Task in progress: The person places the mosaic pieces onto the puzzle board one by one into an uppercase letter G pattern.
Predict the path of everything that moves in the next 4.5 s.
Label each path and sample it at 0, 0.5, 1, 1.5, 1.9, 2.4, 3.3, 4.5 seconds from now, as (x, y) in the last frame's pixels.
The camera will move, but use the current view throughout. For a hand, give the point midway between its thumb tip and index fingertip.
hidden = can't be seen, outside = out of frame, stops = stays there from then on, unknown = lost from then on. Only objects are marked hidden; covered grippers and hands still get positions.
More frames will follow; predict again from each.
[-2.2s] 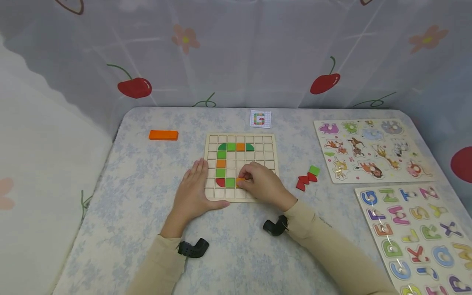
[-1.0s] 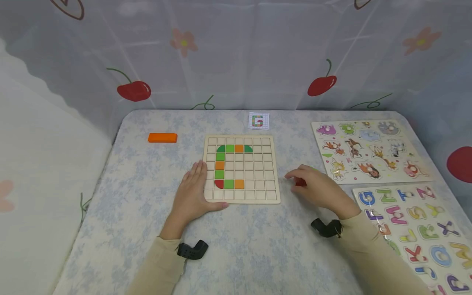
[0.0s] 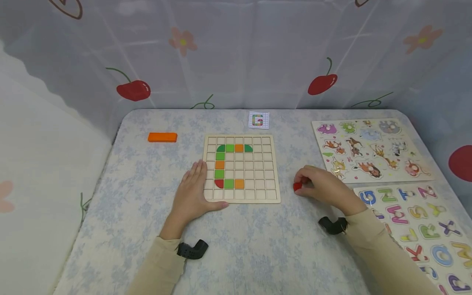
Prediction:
red quarter-circle tile: (298, 186) (272, 182) (251, 182) stops
light green square tile: (312, 171) (312, 171) (312, 171) (312, 171) (312, 171) (312, 171) (308, 168) (249, 174)
right hand: (298, 189) (274, 183) (251, 184) (251, 188) (277, 178) (312, 173) (308, 169) (250, 174)

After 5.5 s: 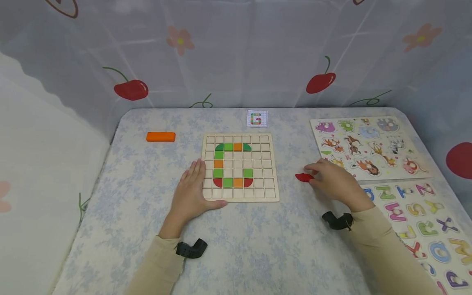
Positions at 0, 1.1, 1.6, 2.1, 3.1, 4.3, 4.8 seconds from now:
red quarter-circle tile: (308, 177) (279, 165) (251, 163) (246, 163) stops
red quarter-circle tile: (300, 176) (300, 176) (300, 176) (300, 176) (300, 176) (287, 172) (252, 162)
right hand: (308, 177) (281, 166) (252, 164) (247, 165) (300, 177) (289, 171) (253, 164)

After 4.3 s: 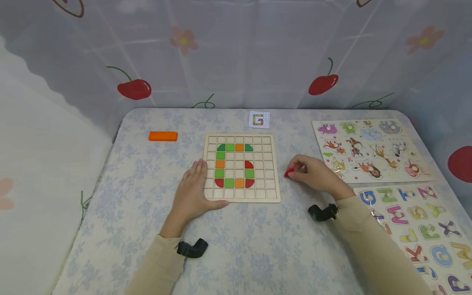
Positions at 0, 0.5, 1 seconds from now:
red quarter-circle tile: (288, 173) (254, 162) (240, 163)
right hand: (291, 172) (255, 164) (241, 164)

